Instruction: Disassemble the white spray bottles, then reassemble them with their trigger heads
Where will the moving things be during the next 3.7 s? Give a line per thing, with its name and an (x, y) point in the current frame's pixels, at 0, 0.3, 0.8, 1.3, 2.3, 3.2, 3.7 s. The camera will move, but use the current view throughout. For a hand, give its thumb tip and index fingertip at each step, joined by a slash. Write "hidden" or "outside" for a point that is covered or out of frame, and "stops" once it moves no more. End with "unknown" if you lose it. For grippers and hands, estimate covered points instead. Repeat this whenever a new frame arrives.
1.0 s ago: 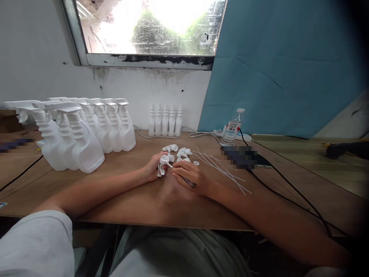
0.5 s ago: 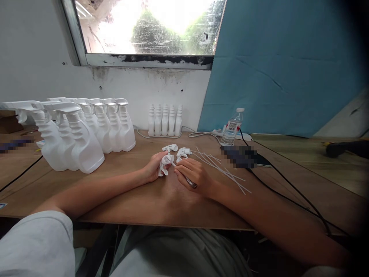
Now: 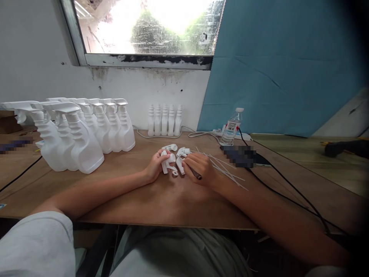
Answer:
slim metal pick tool: (192, 170) (196, 165) (195, 155) (199, 154) (201, 144) (245, 80) (257, 76)
small white ring gasket: (175, 172) (199, 166) stops
white plastic spray bottle: (85, 148) (85, 148) (85, 148) (85, 148) (93, 148) (190, 117) (188, 123)
white trigger head: (64, 110) (64, 110) (64, 110) (64, 110) (100, 108) (235, 46) (245, 40)
left hand: (172, 155)/(169, 154) (173, 158)/(170, 154) (179, 174)/(180, 171) (181, 176)/(182, 172) (97, 95)/(92, 98) (179, 127)/(184, 108) (175, 132)/(184, 119)
right hand: (184, 163)/(187, 171) (185, 159)/(187, 173) (187, 155)/(198, 166) (191, 149)/(197, 164) (185, 137)/(189, 154) (216, 61)/(229, 66) (232, 71)/(232, 52)

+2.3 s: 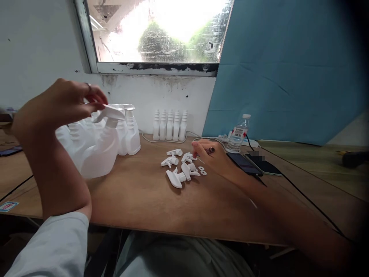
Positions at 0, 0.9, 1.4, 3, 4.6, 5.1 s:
slim metal pick tool: (208, 151) (252, 89) (265, 87) hidden hidden (283, 93)
white plastic spray bottle: (102, 152) (199, 124) (198, 130) (172, 123) (153, 123) (151, 123)
white trigger head: (111, 115) (242, 58) (253, 56) hidden hidden (341, 23)
left hand: (109, 103)/(103, 105) (186, 133)/(190, 115) (182, 138)/(190, 126) (164, 121)/(168, 117) (150, 136)/(150, 131) (150, 140)/(149, 136)
right hand: (192, 143)/(195, 160) (223, 72)/(235, 76) (240, 83)/(240, 64) unknown

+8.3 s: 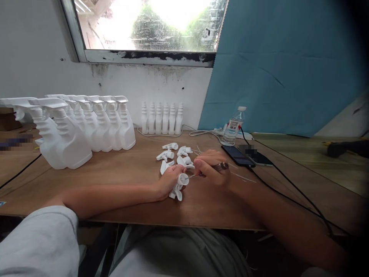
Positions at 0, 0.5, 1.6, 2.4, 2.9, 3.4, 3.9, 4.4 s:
slim metal pick tool: (210, 167) (205, 161) (204, 167) (202, 163) (202, 165) (199, 159) (194, 161) (194, 161)
white trigger head: (180, 185) hidden (175, 182) stops
right hand: (196, 160)/(198, 176) (192, 152)/(197, 169) (202, 153)/(194, 172) (203, 149)/(196, 167) (196, 149)/(192, 169) (198, 144)/(194, 162) (191, 146)/(190, 161) (191, 146)/(191, 161)

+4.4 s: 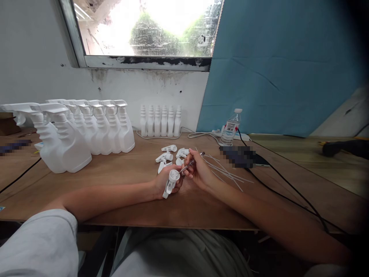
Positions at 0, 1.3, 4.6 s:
slim metal pick tool: (192, 162) (200, 162) (217, 144)
white trigger head: (172, 182) (178, 183) (165, 170)
small white ring gasket: hidden (155, 218) (194, 168)
white plastic spray bottle: (50, 150) (50, 150) (120, 171)
white trigger head: (24, 112) (24, 112) (128, 193)
left hand: (181, 167)/(183, 175) (184, 162)/(180, 167) (120, 179)/(124, 160)
right hand: (188, 148)/(189, 163) (199, 144)/(197, 161) (204, 131)/(198, 145)

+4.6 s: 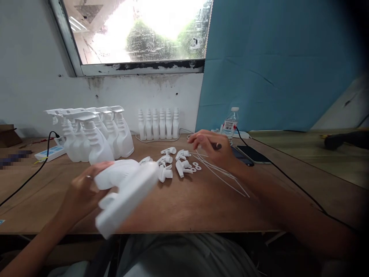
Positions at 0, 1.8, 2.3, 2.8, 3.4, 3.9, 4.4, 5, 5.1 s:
slim metal pick tool: (213, 145) hidden hidden hidden (191, 107) (199, 106) (213, 100) (194, 110) (192, 111)
white plastic spray bottle: (118, 177) (195, 126) (189, 125) (183, 130) stops
white trigger head: (127, 200) hidden hidden hidden (180, 104) (167, 104) (170, 113) (174, 117) (174, 117)
left hand: (119, 186)/(122, 166) (188, 124)/(185, 126) (189, 135)/(180, 128) (194, 110)/(190, 115) (191, 97)/(182, 103) (172, 88)/(167, 98) (176, 95)/(170, 104) (178, 105)/(173, 109) (175, 104)/(172, 108)

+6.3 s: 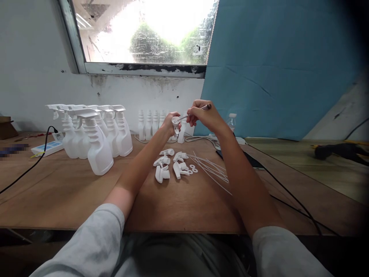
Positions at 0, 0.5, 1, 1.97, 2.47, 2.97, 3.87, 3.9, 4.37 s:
slim metal pick tool: (195, 112) (199, 111) (199, 112) (216, 109) (220, 110) (228, 107) (256, 92) (255, 93) (222, 96)
white trigger head: (176, 124) (176, 125) (177, 126) (170, 141) (164, 150) (153, 154) stops
small white ring gasket: hidden hidden hidden (195, 113) (198, 169) stops
white spray bottle with trigger head: (99, 147) (99, 147) (99, 147) (99, 147) (99, 147) (99, 147) (102, 143) (102, 142) (164, 118)
left hand: (181, 115)/(177, 118) (184, 118)/(179, 121) (185, 118)/(181, 121) (179, 138)/(174, 136) (180, 135)/(176, 136) (170, 125)/(169, 125) (94, 114)/(95, 117) (94, 113)/(96, 116) (162, 91)/(165, 83)
right hand: (187, 113)/(194, 114) (193, 111)/(197, 112) (194, 111)/(197, 112) (216, 100)/(216, 107) (219, 97)/(220, 105) (228, 95)/(228, 102) (262, 71)/(250, 93) (262, 69)/(248, 93) (195, 106)/(198, 97)

